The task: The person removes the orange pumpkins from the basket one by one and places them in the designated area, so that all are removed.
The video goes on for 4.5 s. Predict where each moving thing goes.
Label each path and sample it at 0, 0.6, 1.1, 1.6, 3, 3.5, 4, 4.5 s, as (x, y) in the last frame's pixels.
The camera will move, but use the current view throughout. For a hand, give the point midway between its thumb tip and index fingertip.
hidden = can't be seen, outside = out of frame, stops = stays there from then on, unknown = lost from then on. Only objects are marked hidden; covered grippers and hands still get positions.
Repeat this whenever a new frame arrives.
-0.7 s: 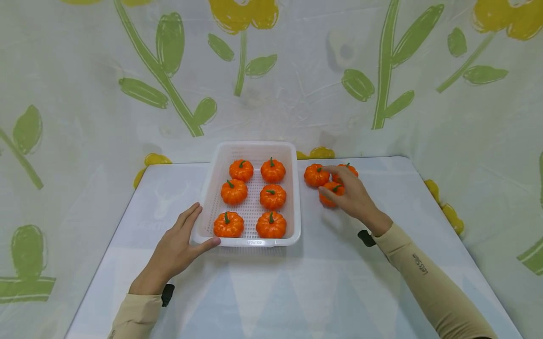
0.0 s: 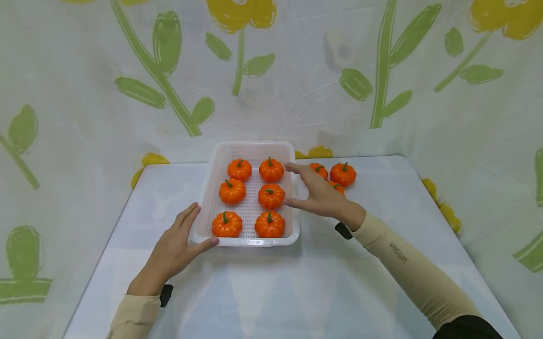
small orange pumpkin: (270, 225) (270, 225) (270, 225) (270, 225) (267, 210) (296, 195) (342, 190) (364, 193)
right hand: (283, 183) (259, 198) (253, 216) (257, 229) (259, 212) (286, 198) (334, 191) (357, 193)

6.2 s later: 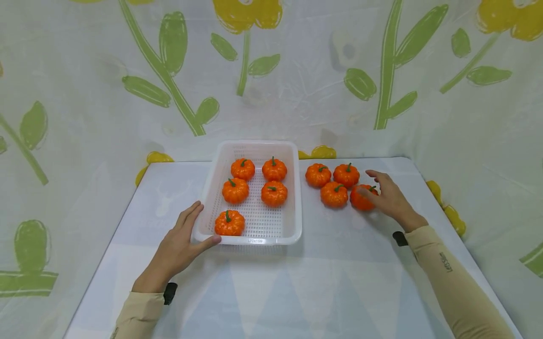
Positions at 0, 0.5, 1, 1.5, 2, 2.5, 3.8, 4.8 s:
small orange pumpkin: (274, 194) (274, 194) (274, 194) (274, 194) (274, 194) (272, 193) (270, 187) (295, 180)
right hand: (361, 181) (348, 169) (308, 168) (273, 176) (260, 189) (264, 198) (262, 188) (287, 181)

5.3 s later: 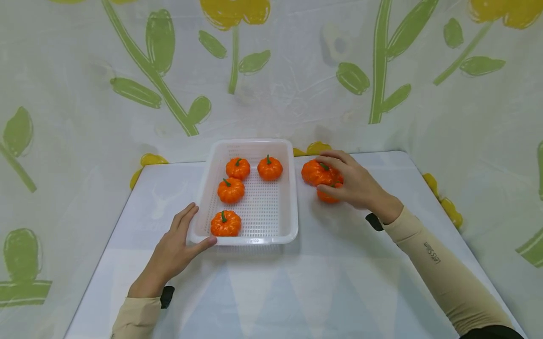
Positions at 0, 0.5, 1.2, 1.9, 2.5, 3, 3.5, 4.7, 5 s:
small orange pumpkin: (321, 173) (344, 182) (349, 207) stops
right hand: (315, 175) (340, 186) (344, 209) (343, 216) (344, 204) (334, 188) (304, 172) (260, 162) (257, 165)

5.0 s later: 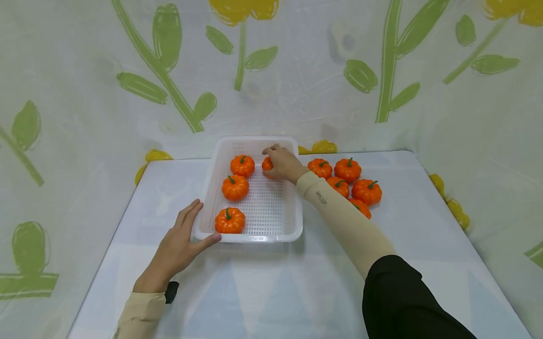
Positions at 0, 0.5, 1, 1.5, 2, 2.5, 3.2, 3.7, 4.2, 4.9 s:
small orange pumpkin: (271, 166) (271, 166) (269, 167) (268, 165) (266, 162) (268, 157) (288, 156) (314, 166) (342, 173) (386, 191)
right hand: (261, 163) (263, 167) (261, 168) (259, 166) (256, 163) (260, 159) (279, 156) (306, 166) (333, 176) (379, 193)

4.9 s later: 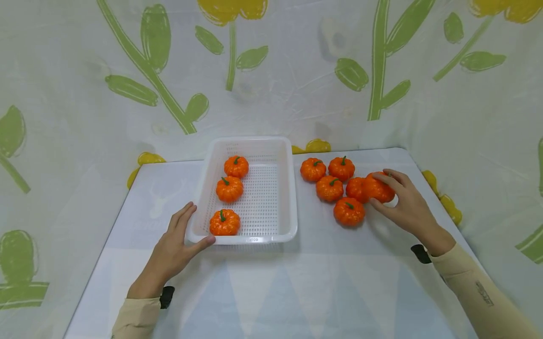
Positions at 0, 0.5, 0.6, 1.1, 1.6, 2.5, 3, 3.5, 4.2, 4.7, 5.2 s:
small orange pumpkin: (378, 188) (391, 200) (390, 202) (385, 209) stops
right hand: (372, 191) (384, 202) (383, 204) (379, 211) (379, 204) (323, 181) (276, 183) (225, 193) (217, 213) (220, 226) (220, 226)

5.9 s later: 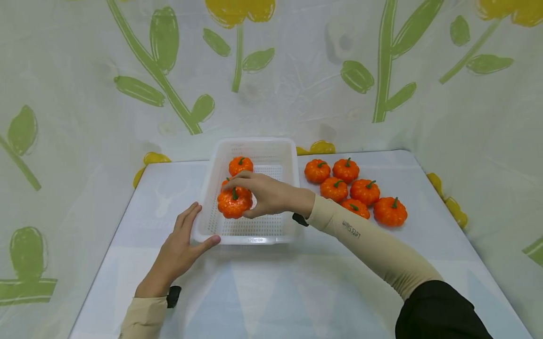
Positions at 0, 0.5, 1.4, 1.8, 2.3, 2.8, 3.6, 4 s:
small orange pumpkin: (234, 202) (264, 186) (330, 186) (350, 199) (363, 220) (372, 230) (376, 238) (377, 239)
right hand: (231, 204) (262, 188) (329, 188) (350, 201) (365, 223) (372, 232) (375, 241) (375, 241)

